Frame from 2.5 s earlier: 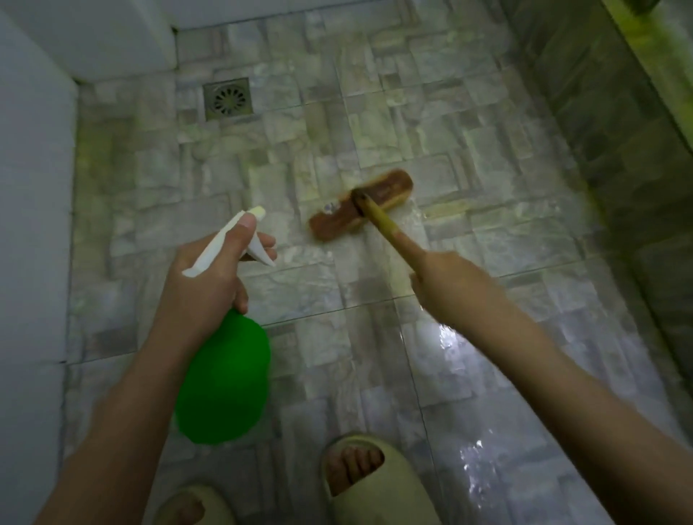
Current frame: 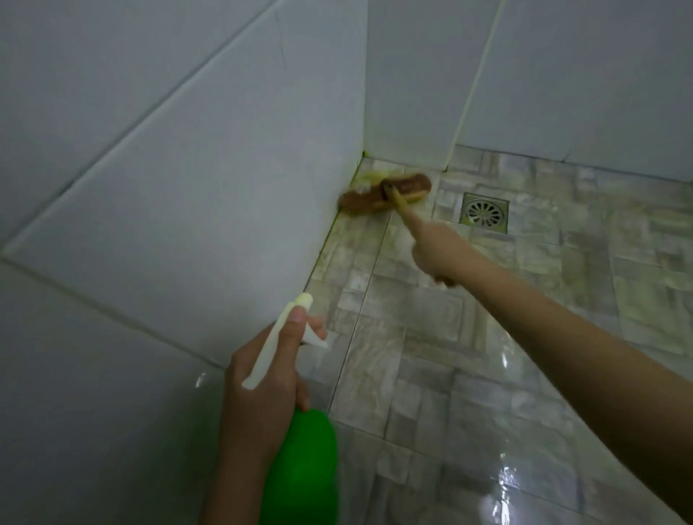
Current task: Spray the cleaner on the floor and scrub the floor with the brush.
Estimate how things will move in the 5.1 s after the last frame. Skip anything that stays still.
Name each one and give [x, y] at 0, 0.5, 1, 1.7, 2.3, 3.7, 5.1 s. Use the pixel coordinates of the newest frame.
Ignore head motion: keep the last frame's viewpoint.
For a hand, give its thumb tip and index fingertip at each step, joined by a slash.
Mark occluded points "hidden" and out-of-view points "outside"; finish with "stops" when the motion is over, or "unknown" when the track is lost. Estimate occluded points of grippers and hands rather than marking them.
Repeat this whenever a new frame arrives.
green spray bottle: hidden hidden [363, 396] [408, 419] [434, 492] outside outside
wooden scrub brush with handle: hidden [381, 175] [414, 184] [481, 187] [540, 241] outside outside

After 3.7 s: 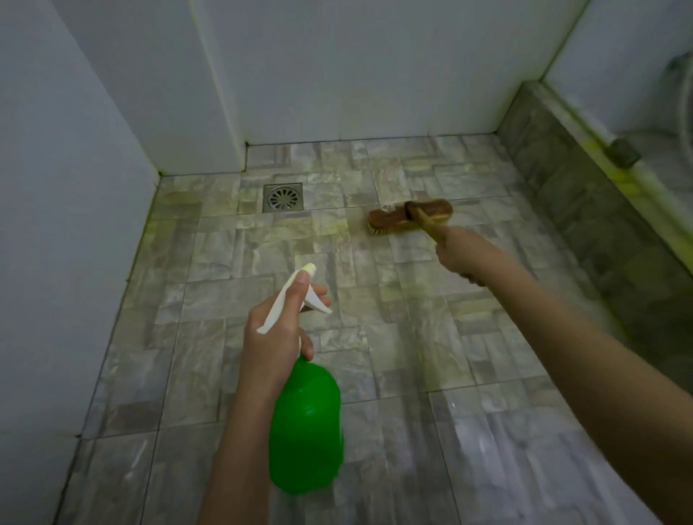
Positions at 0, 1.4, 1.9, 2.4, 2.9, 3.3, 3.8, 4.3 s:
green spray bottle: [305, 409] [392, 239] [358, 219] [341, 199] [339, 207] [328, 215] [322, 242] [320, 249]
wooden scrub brush with handle: [414, 215] [512, 172] [490, 147] [461, 130] [418, 145] [432, 140] [472, 204] [420, 210]
left hand: [298, 272]/[326, 305] [433, 104]/[449, 134] [359, 123]/[379, 145] [346, 118]/[364, 137] [344, 124]/[363, 139] [333, 127]/[353, 148] [332, 156]/[353, 169] [331, 153]/[348, 165]
right hand: [443, 243]/[416, 209] [531, 196]/[511, 162] [504, 175]/[495, 153] [465, 168]/[463, 135] [449, 176]/[435, 151] [457, 168]/[436, 136] [522, 233]/[507, 218] [484, 224]/[460, 208]

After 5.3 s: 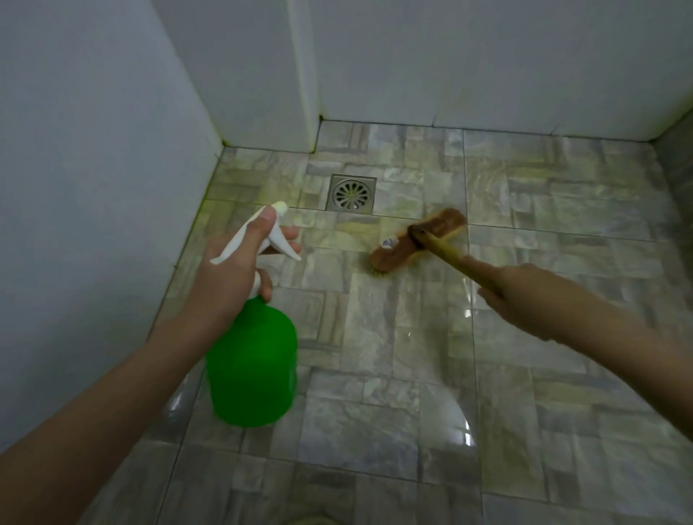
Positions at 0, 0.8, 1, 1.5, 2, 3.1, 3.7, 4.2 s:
green spray bottle: [252, 346] [201, 400] [186, 400] [175, 384] [189, 354] [115, 373] [115, 378] [141, 402]
wooden scrub brush with handle: [422, 238] [361, 255] [335, 259] [402, 175] [355, 132] [261, 190] [266, 186] [334, 178]
left hand: [271, 203]/[291, 206] [212, 243]/[240, 237] [191, 242]/[221, 239] [188, 233]/[212, 236] [194, 213]/[222, 219] [101, 229]/[158, 246] [110, 232]/[154, 243] [147, 246]/[184, 249]
right hand: [479, 284]/[447, 244] [399, 322]/[367, 250] [368, 317]/[334, 249] [418, 230]/[403, 165] [370, 180]/[357, 120] [332, 179]/[301, 171] [336, 178]/[305, 166] [400, 187]/[377, 166]

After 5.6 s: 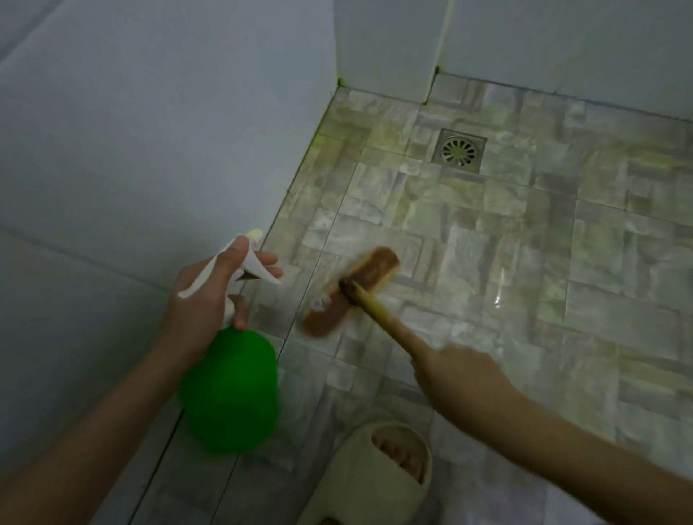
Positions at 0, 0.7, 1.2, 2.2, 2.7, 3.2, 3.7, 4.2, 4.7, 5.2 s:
green spray bottle: [231, 373] [178, 457] [217, 384] [241, 346] [262, 305] [282, 266] [288, 236] [283, 238] [280, 226] [294, 230]
wooden scrub brush with handle: [354, 291] [314, 254] [316, 205] [360, 112] [333, 102] [355, 112] [369, 124] [357, 119] [395, 116] [425, 127]
left hand: [237, 232]/[271, 245] [174, 313]/[213, 315] [204, 254]/[241, 257] [228, 230]/[268, 244] unknown
right hand: [415, 353]/[387, 300] [343, 323]/[325, 255] [331, 268]/[324, 199] [390, 161]/[369, 113] [395, 102]/[372, 86] [413, 102]/[387, 94] [428, 125]/[407, 110] [398, 108]/[431, 134] [430, 102]/[480, 107] [466, 123]/[511, 140]

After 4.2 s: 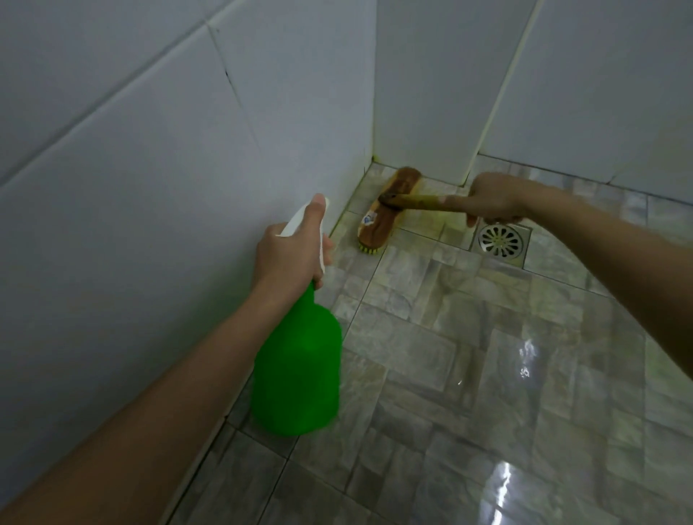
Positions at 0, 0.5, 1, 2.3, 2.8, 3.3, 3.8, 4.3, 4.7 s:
green spray bottle: [298, 349] [295, 353] [311, 357] outside outside outside [419, 521] [411, 438] [394, 390]
wooden scrub brush with handle: [392, 205] [433, 204] [466, 217] outside outside outside [632, 460] [565, 321] [544, 275]
left hand: [316, 193]/[326, 240] [311, 205]/[334, 224] [336, 211]/[358, 231] [524, 370]/[513, 373] outside outside [577, 401]/[540, 416] [514, 300]/[513, 327] [477, 254]/[475, 288]
right hand: [437, 198]/[472, 226] [474, 195]/[531, 202] [515, 221]/[567, 240] outside outside outside outside [604, 372]/[632, 418] [572, 319]/[586, 362]

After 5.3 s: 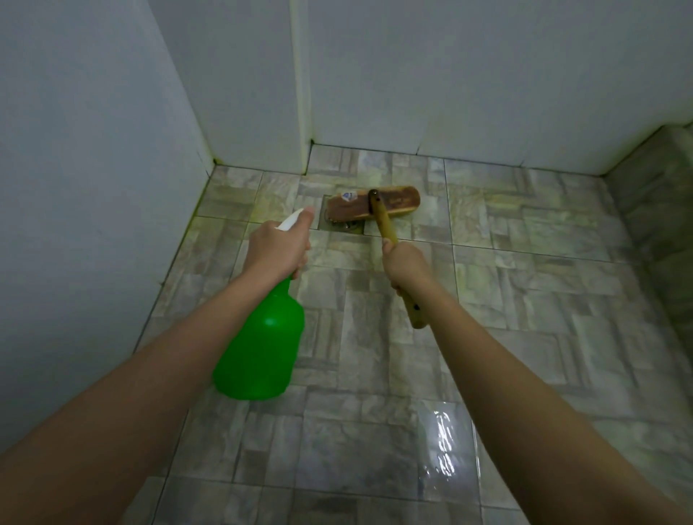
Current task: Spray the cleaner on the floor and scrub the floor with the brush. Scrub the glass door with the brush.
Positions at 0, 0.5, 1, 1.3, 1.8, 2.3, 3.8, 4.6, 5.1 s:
green spray bottle: [263, 330] [250, 336] [235, 327] [228, 331] [253, 330] [266, 341] hidden hidden hidden
wooden scrub brush with handle: [377, 206] [380, 221] [376, 192] [370, 205] [387, 188] [464, 227] hidden hidden hidden
left hand: [310, 205]/[309, 246] [304, 207]/[302, 246] [273, 192]/[281, 225] [259, 194]/[266, 218] [281, 197]/[289, 221] [330, 130]/[332, 209] unknown
right hand: [384, 238]/[386, 264] [394, 254]/[379, 208] [387, 221]/[381, 180] [379, 233]/[375, 193] [400, 214]/[393, 175] [499, 274]/[460, 217] unknown

